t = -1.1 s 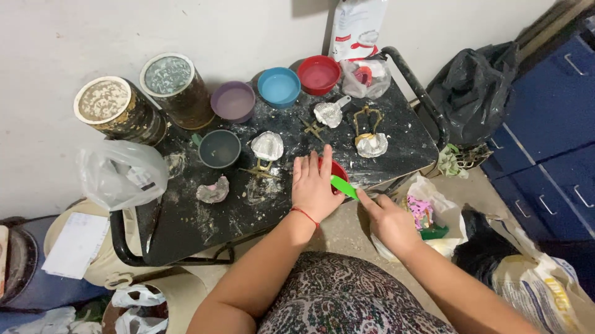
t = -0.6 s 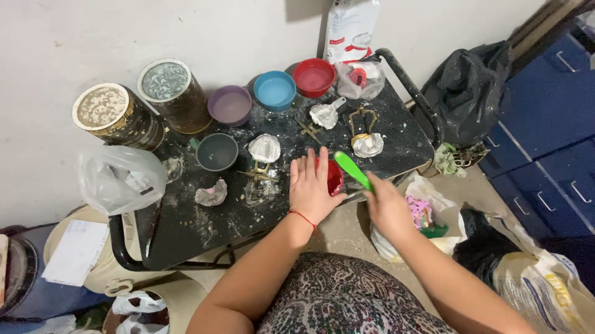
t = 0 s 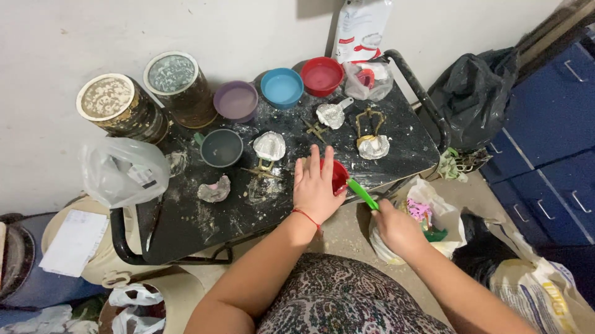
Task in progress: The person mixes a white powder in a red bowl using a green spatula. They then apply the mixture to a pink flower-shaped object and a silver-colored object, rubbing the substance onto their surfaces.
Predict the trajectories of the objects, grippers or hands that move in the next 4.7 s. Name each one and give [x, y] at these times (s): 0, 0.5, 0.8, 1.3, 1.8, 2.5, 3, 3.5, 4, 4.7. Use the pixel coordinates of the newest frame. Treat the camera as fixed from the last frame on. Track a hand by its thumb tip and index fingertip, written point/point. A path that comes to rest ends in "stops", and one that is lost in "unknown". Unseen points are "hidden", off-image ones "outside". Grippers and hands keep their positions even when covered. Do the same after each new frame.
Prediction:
red mixing bowl: [336, 176] [323, 178] [331, 173] [408, 192] [490, 221] [557, 182] [576, 166] [575, 159] [593, 153] [570, 146]
green spatula: [366, 198] [360, 163] [374, 164] [416, 190] [540, 203] [536, 200] [548, 180] [558, 173] [590, 177] outside
left hand: [343, 193]/[329, 147] [310, 206]/[298, 169] [321, 183]/[316, 159] [390, 166]/[410, 165] [511, 202]/[505, 194] [563, 164]/[573, 158] [582, 146]/[585, 141] [586, 147]/[588, 137] outside [566, 114]/[571, 128]
right hand: [370, 215]/[378, 216] [357, 173]/[349, 177] [371, 174]/[361, 178] [423, 207]/[420, 186] [538, 207]/[534, 199] [565, 229]/[546, 214] [564, 211]/[557, 193] [573, 204]/[565, 194] [588, 193]/outside outside

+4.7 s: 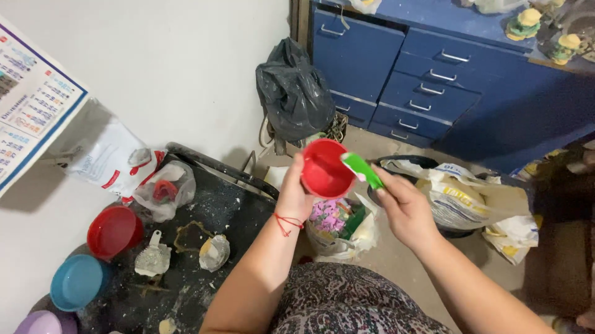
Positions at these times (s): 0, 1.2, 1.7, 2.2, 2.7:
red mixing bowl: [326, 169] [314, 167] [284, 194] [297, 218] [256, 298]
green spatula: [368, 175] [349, 203] [354, 188] [364, 213] [307, 276]
left hand: [298, 154]/[319, 148] [309, 162]/[299, 146] [256, 194]/[266, 181] [257, 210]/[276, 190] [252, 326]/[243, 289]
right hand: [379, 191]/[374, 168] [362, 223]/[355, 223] [365, 197]/[361, 188] [368, 221]/[353, 232] [311, 281]/[298, 283]

